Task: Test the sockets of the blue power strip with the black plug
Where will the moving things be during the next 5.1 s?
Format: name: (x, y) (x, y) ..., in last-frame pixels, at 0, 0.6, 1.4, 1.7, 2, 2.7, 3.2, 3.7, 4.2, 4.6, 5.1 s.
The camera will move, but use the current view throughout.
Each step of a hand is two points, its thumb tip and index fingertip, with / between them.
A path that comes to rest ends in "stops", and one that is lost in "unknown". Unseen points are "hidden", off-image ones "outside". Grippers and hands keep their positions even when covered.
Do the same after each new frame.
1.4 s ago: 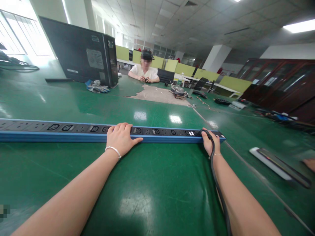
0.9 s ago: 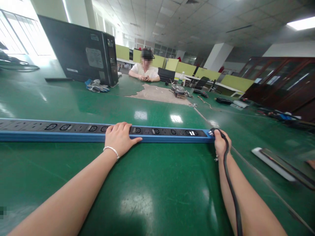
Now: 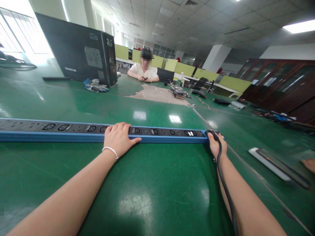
black plug with cable: (209, 133) (213, 129) (220, 122) (207, 131) (206, 132) (204, 133) (203, 134) (204, 134) (190, 129) (183, 131) (181, 133)

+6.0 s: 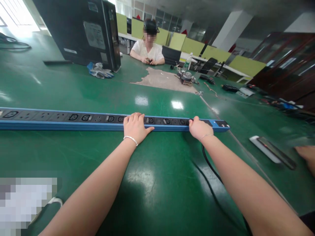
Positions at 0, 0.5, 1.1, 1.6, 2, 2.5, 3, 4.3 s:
black plug with cable: (191, 122) (193, 122) (167, 119) (161, 119) (162, 119) (158, 121) (160, 122) (166, 120)
left hand: (153, 128)/(145, 116) (153, 128)/(145, 116) (152, 128)/(145, 116) (152, 128)/(145, 116) (152, 128)/(147, 117) (150, 129)/(152, 124) (152, 129)/(155, 128) (165, 120)/(163, 119)
right hand: (190, 121)/(194, 123) (191, 120)/(195, 124) (168, 115)/(170, 124) (162, 114)/(165, 121) (162, 115)/(165, 121) (159, 117)/(162, 122) (158, 117)/(161, 126) (172, 123)/(168, 119)

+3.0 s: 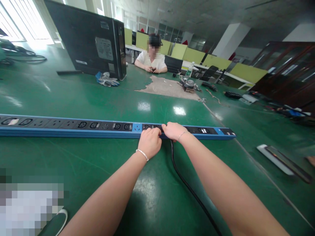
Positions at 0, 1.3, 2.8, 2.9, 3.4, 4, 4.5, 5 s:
black plug with cable: (164, 129) (170, 128) (135, 124) (135, 124) (137, 126) (138, 126) (138, 126) (94, 114)
left hand: (157, 137)/(160, 136) (170, 127)/(168, 126) (138, 123)/(134, 123) (138, 123)/(134, 123) (139, 124)/(135, 124) (140, 125)/(135, 124) (141, 123)/(136, 122) (96, 112)/(91, 112)
right hand: (162, 124)/(166, 133) (176, 130)/(173, 126) stops

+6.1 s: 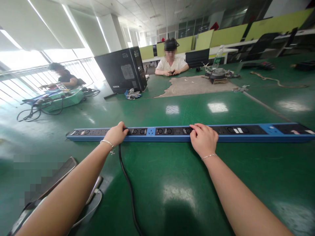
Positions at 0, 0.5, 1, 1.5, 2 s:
black plug with cable: (125, 130) (125, 131) (125, 131) (124, 131) (146, 128)
left hand: (127, 130)/(125, 129) (127, 130)/(125, 129) (128, 130)/(125, 130) (126, 127)/(124, 128) (147, 126)/(145, 127)

